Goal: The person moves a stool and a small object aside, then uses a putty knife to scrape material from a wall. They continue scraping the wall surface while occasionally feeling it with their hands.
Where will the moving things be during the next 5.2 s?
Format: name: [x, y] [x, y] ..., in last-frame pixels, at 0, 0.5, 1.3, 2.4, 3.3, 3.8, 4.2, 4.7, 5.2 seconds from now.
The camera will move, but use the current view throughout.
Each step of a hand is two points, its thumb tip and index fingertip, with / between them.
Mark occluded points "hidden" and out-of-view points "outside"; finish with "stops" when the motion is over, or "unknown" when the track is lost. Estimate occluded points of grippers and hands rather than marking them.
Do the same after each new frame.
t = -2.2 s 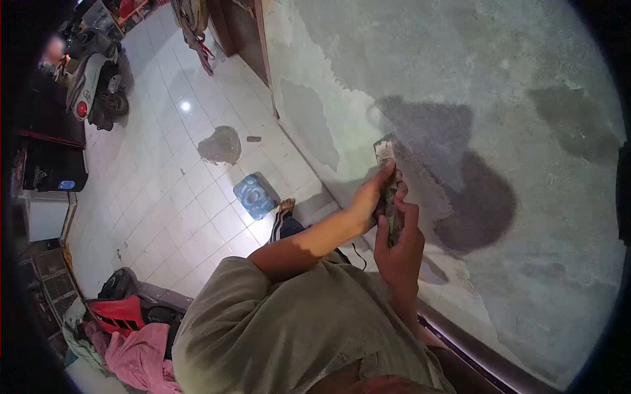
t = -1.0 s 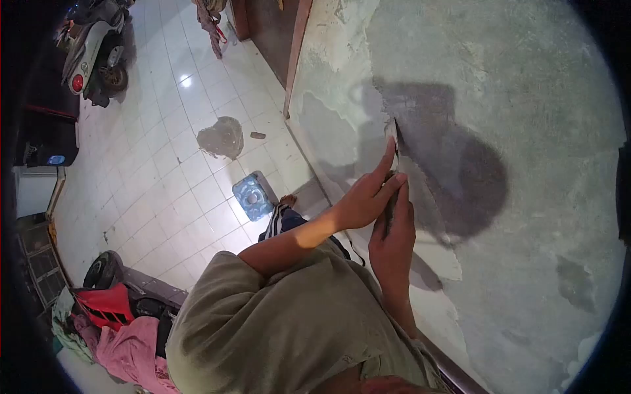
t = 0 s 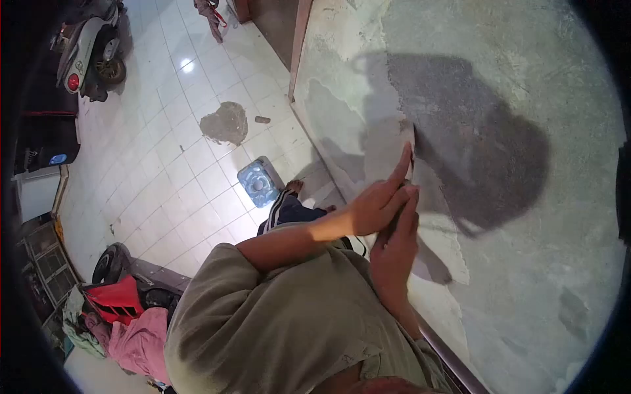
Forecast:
narrow putty knife with dark green handle: [408, 182] [406, 192] [399, 186] [404, 180] [400, 188] [393, 173] [390, 170] [402, 186] [396, 180]
left hand: [408, 191]/[401, 144] [411, 202]/[399, 154] [401, 197]/[394, 151] [404, 190]/[397, 143] [400, 196]/[395, 150] [397, 183]/[392, 140] [395, 184]/[384, 138] [405, 199]/[400, 149] [397, 194]/[393, 146]
right hand: [387, 221]/[418, 190] [396, 225]/[416, 199] [385, 216]/[414, 189] [391, 214]/[418, 185] [386, 225]/[415, 191] [381, 207]/[410, 174] [378, 205]/[405, 171] [390, 223]/[416, 188] [382, 212]/[410, 186]

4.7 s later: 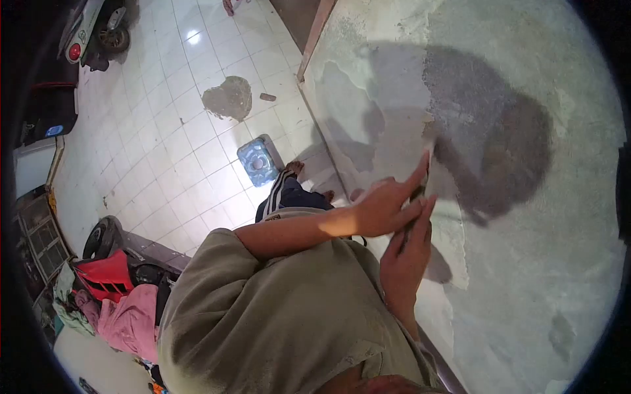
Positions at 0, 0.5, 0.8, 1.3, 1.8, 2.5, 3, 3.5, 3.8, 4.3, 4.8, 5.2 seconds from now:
narrow putty knife with dark green handle: [422, 191] [415, 182] [413, 179] [405, 166] [406, 178] [420, 188] [411, 182] [400, 167] [412, 175] [407, 172] [399, 165] [405, 182]
left hand: [422, 204]/[423, 152] [414, 198]/[415, 147] [412, 194]/[413, 144] [408, 176]/[404, 128] [405, 188]/[405, 140] [420, 202]/[415, 152] [412, 187]/[406, 142] [404, 171]/[395, 138] [412, 181]/[405, 143] [408, 179]/[403, 142] [399, 171]/[395, 136] [403, 189]/[405, 148]
right hand: [405, 227]/[437, 196] [395, 213]/[428, 190] [393, 207]/[427, 183] [390, 199]/[421, 169] [392, 211]/[418, 180] [404, 222]/[430, 192] [403, 215]/[424, 181] [397, 201]/[414, 166] [401, 209]/[426, 174] [395, 202]/[419, 171] [386, 195]/[409, 166] [389, 211]/[416, 185]

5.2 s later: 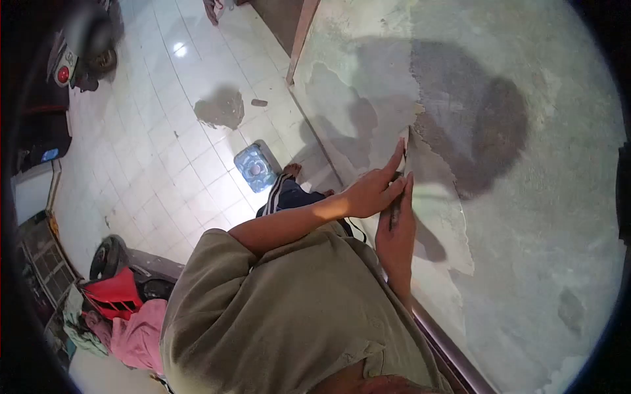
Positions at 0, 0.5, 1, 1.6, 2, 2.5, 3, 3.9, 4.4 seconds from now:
narrow putty knife with dark green handle: [401, 173] [408, 177] [406, 172] [409, 177] [397, 158] [407, 178] [396, 158] [395, 164] [406, 173]
left hand: [401, 181]/[399, 140] [407, 185]/[405, 137] [404, 180]/[407, 141] [409, 183]/[408, 137] [395, 163]/[391, 122] [405, 185]/[404, 136] [399, 167]/[388, 120] [396, 180]/[400, 158] [406, 181]/[400, 134]
right hand: [389, 204]/[413, 175] [393, 209]/[421, 181] [388, 210]/[421, 177] [388, 214]/[421, 181] [378, 193]/[409, 161] [386, 212]/[418, 179] [379, 198]/[406, 165] [383, 200]/[416, 168] [389, 209]/[419, 176]

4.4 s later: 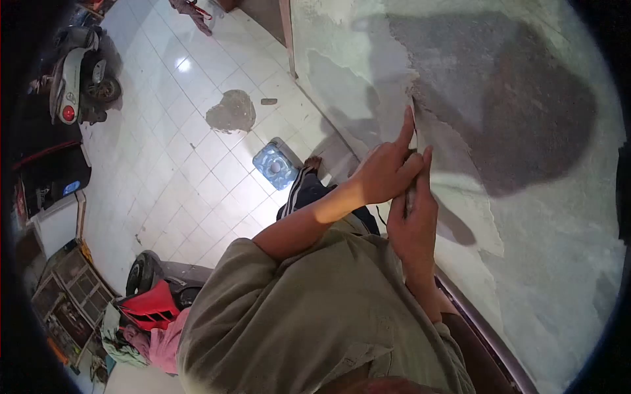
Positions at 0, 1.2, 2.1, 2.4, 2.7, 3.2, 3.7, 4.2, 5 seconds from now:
narrow putty knife with dark green handle: [414, 150] [406, 151] [404, 153] [405, 151] [412, 149] [419, 149] [409, 142] [404, 130] [413, 138]
wide scraper with brown handle: hidden hidden hidden hidden [350, 167] [352, 168] [342, 160] [340, 153] [346, 155]
left hand: [415, 158]/[402, 107] [416, 156]/[392, 110] [409, 154]/[392, 110] [411, 152]/[388, 109] [422, 152]/[399, 106] [431, 153]/[405, 99] [422, 147]/[393, 96] [422, 130]/[387, 88] [427, 144]/[397, 95]
right hand: [399, 192]/[428, 151] [393, 191]/[419, 149] [389, 187]/[417, 150] [386, 183]/[412, 145] [400, 183]/[428, 147] [404, 192]/[431, 152] [391, 185]/[421, 147] [401, 171]/[425, 133] [400, 180]/[434, 143]

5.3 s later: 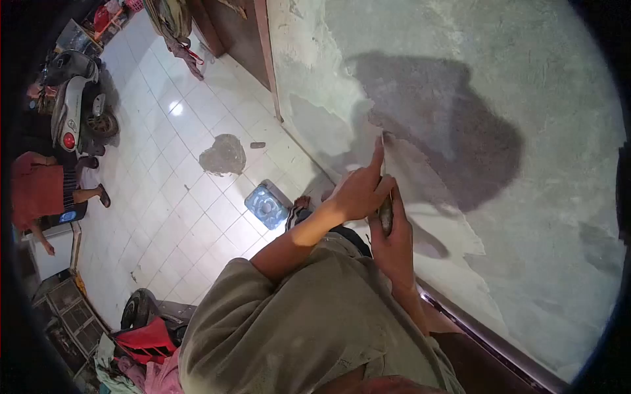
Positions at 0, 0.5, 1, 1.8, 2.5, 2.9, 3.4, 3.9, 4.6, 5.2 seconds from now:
narrow putty knife with dark green handle: [384, 179] [374, 162] [364, 162] [373, 237] [395, 264] [417, 259] [377, 238] [280, 229] [261, 257] [324, 137]
wide scraper with brown handle: hidden hidden hidden [307, 184] [329, 205] [254, 239] [202, 280] [142, 196] [195, 165] [272, 130]
left hand: [389, 180]/[371, 137] [379, 161]/[360, 121] [372, 162]/[354, 123] [345, 181]/[342, 151] [366, 213]/[366, 189] [312, 219]/[296, 222] [260, 246]/[246, 269] [183, 193]/[181, 199] [221, 212]/[221, 206] [305, 113]/[313, 122]
right hand: [375, 213]/[400, 178] [362, 203]/[385, 168] [357, 201]/[374, 162] [374, 259]/[382, 233] [400, 289]/[402, 265] [422, 283]/[424, 261] [386, 262]/[386, 237] [270, 254]/[285, 236] [246, 279]/[271, 263] [293, 137]/[325, 142]

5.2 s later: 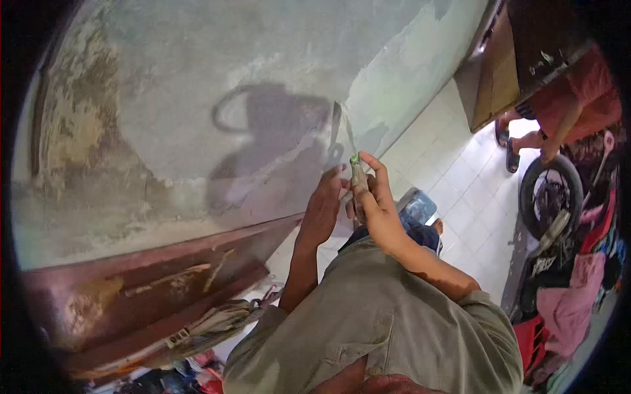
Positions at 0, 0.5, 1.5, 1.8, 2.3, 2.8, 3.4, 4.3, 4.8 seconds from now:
narrow putty knife with dark green handle: [355, 159] [351, 132] [355, 128] [350, 126] [348, 124] [354, 120] [355, 120] [355, 121] [354, 114]
wide scraper with brown handle: [350, 207] [365, 158] hidden hidden hidden hidden hidden hidden hidden
left hand: [334, 178]/[339, 171] [352, 134]/[360, 136] [351, 114]/[365, 139] [344, 112]/[358, 136] [339, 117]/[352, 136] [348, 106]/[362, 131] [347, 107]/[361, 130] [354, 97]/[360, 120] [350, 90]/[370, 103]
right hand: [358, 186]/[359, 157] [344, 164]/[359, 132] [348, 165]/[361, 126] [340, 163]/[358, 128] [339, 161]/[357, 123] [349, 157]/[367, 118] [343, 160]/[357, 125] [344, 159]/[359, 120] [355, 145]/[364, 111]

